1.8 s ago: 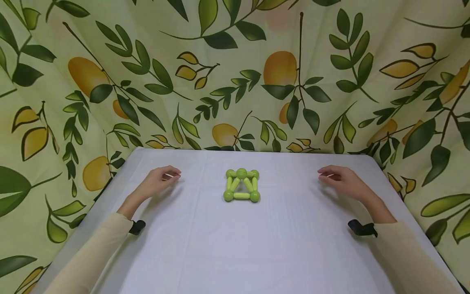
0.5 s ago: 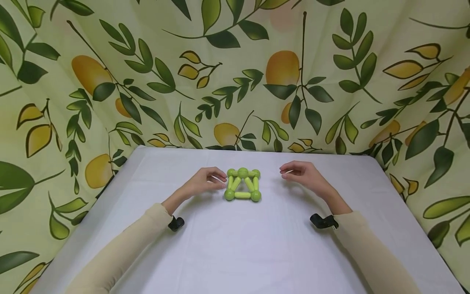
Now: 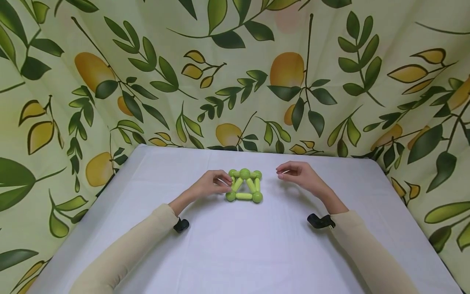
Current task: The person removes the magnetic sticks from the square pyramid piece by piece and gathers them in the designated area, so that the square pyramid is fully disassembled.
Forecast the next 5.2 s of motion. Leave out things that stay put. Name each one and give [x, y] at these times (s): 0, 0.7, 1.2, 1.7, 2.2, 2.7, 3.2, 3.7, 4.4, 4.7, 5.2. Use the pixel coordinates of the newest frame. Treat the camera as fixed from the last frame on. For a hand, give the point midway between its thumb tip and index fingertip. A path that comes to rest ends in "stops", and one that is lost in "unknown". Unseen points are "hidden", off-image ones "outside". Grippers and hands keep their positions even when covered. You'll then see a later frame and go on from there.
green magnetic ball: [245, 174] [245, 174] [245, 174] [245, 174] [245, 174] [245, 174] [245, 173] [245, 173] [245, 172] [244, 171] [248, 165]
right hand: [281, 175] [265, 172] [252, 173] [245, 175] [244, 176] [244, 177] [244, 176] [243, 177] [243, 176] [243, 175] [247, 167]

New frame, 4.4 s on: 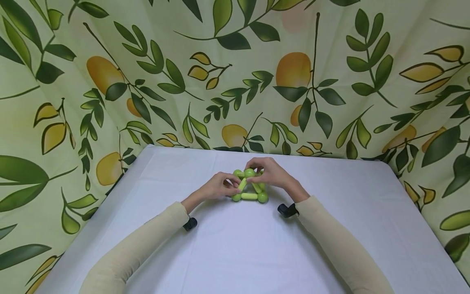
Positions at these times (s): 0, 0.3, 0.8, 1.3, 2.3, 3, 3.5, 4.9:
green magnetic stick-and-ball frame: [250, 187] [249, 186] [247, 182] [247, 183] [246, 182] [245, 179] stops
green magnetic ball: [250, 173] [249, 172] [253, 166] [253, 167] [259, 162] [268, 163] [280, 163] [290, 164]
left hand: [242, 191] [242, 190] [243, 191] [243, 191] [240, 189] [239, 185] [237, 182] [236, 181]
right hand: [248, 177] [248, 176] [252, 168] [252, 169] [260, 164] [267, 165] [280, 166] [293, 163]

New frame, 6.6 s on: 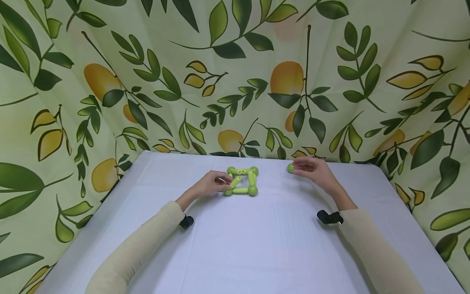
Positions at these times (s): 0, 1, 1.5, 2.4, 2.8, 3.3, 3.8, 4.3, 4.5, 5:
light green magnetic stick: [250, 171] [250, 171] [250, 171] [248, 170] [247, 165] [257, 165] [267, 169] [276, 173] [278, 173] [286, 173]
right hand: [297, 168] [262, 170] [255, 169] [252, 172] [251, 168] [260, 168] [271, 172] [279, 176] [281, 176] [289, 178]

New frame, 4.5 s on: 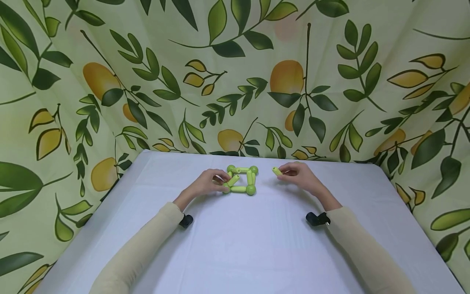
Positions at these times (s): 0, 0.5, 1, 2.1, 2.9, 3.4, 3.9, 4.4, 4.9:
light green magnetic stick: [278, 172] [286, 173] [297, 173] [316, 173] [323, 179] stops
right hand: [281, 176] [289, 177] [301, 176] [323, 175] [329, 180] [329, 181] [330, 175] [318, 171] [297, 174]

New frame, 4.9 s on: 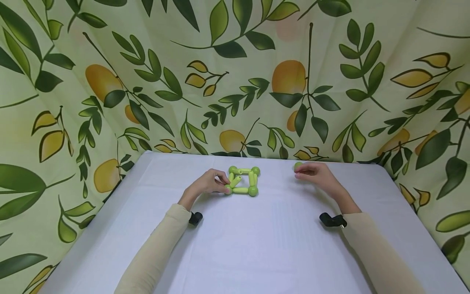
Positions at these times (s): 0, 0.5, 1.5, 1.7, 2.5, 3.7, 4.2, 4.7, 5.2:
light green magnetic stick: [252, 179] [252, 179] [252, 179] [251, 179] [252, 179] [256, 177] [269, 176] [284, 176] [299, 178]
right hand: [299, 174] [281, 178] [257, 182] [255, 183] [253, 184] [258, 181] [273, 181] [289, 180] [305, 182]

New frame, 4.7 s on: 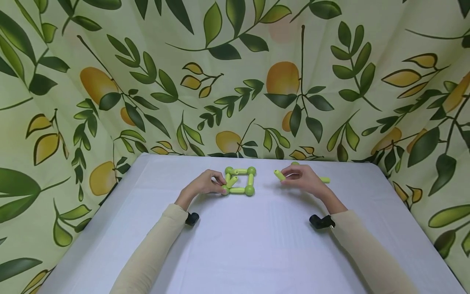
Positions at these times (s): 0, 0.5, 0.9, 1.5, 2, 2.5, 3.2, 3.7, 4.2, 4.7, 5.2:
light green magnetic stick: [280, 176] [294, 177] [308, 179] [320, 185] [326, 187] stops
right hand: [284, 180] [300, 181] [314, 182] [329, 187] [334, 189] [333, 189] [334, 190] [331, 181] [320, 179] [302, 180] [272, 181]

